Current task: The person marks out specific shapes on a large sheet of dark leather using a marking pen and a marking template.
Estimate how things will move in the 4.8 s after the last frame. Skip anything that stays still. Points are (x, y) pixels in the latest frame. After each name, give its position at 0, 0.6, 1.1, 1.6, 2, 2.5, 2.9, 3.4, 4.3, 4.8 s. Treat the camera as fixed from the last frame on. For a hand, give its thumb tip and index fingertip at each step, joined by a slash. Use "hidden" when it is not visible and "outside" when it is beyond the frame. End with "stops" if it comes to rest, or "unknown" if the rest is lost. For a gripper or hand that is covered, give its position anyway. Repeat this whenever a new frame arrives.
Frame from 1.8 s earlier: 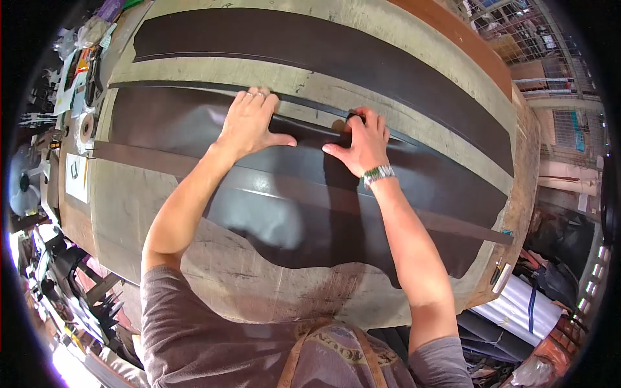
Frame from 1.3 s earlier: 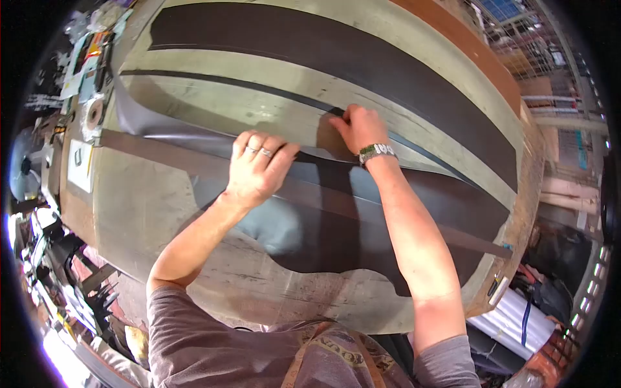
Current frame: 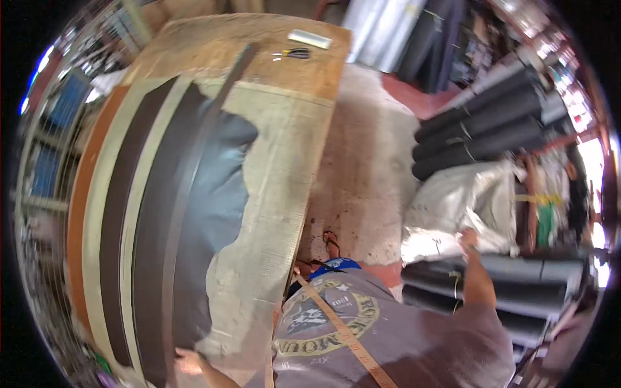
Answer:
large dark leather sheet: (184, 223) (184, 223) (184, 223) (172, 295) (173, 293) (174, 299) (182, 297) (181, 299) (200, 241) (200, 241)
long metal straightedge: (176, 221) (176, 221) (176, 221) (176, 221) (167, 343) stops
left hand: (177, 348)/(177, 359) (188, 335)/(185, 350) (173, 385)/outside outside outside outside (144, 376)/(148, 382) (144, 377)/(145, 379) (136, 291)/(131, 312) (155, 249)/(138, 263)
right hand: (462, 235)/(462, 232) (355, 197)/(352, 181) (232, 264)/(235, 253) (171, 347)/(157, 343) (172, 343)/(157, 336) (159, 346)/(149, 338) (148, 325)/(136, 318) (146, 323)/(135, 317) (147, 212)/(147, 187) (150, 197)/(151, 169)

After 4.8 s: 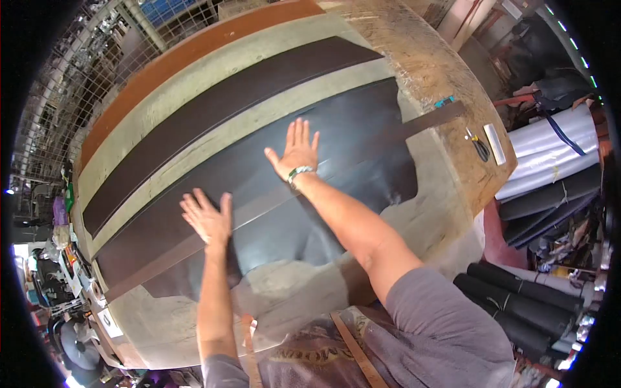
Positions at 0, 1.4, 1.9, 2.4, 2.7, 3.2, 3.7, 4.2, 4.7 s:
long metal straightedge: (272, 201) (315, 184) (322, 168) (273, 198) (243, 216) (233, 216) (186, 233) stops
teal utility knife: (444, 101) (440, 102) (438, 86) (468, 150) (473, 157) (409, 159) (277, 173) (99, 278) (100, 282)
left hand: (226, 196)/(194, 190) (417, 139)/(401, 122) (409, 102)/(388, 83) (370, 171)/(341, 149) (367, 168)/(340, 153) (205, 232)/(185, 225) (129, 287)/(115, 292) stops
right hand: (269, 147)/(294, 121) (445, 102)/(442, 97) (441, 89)/(440, 84) (470, 135)/(469, 141) (464, 145)/(461, 151) (453, 154)/(453, 155) (251, 177)/(266, 176) (99, 291)/(104, 285) (104, 294)/(106, 287)

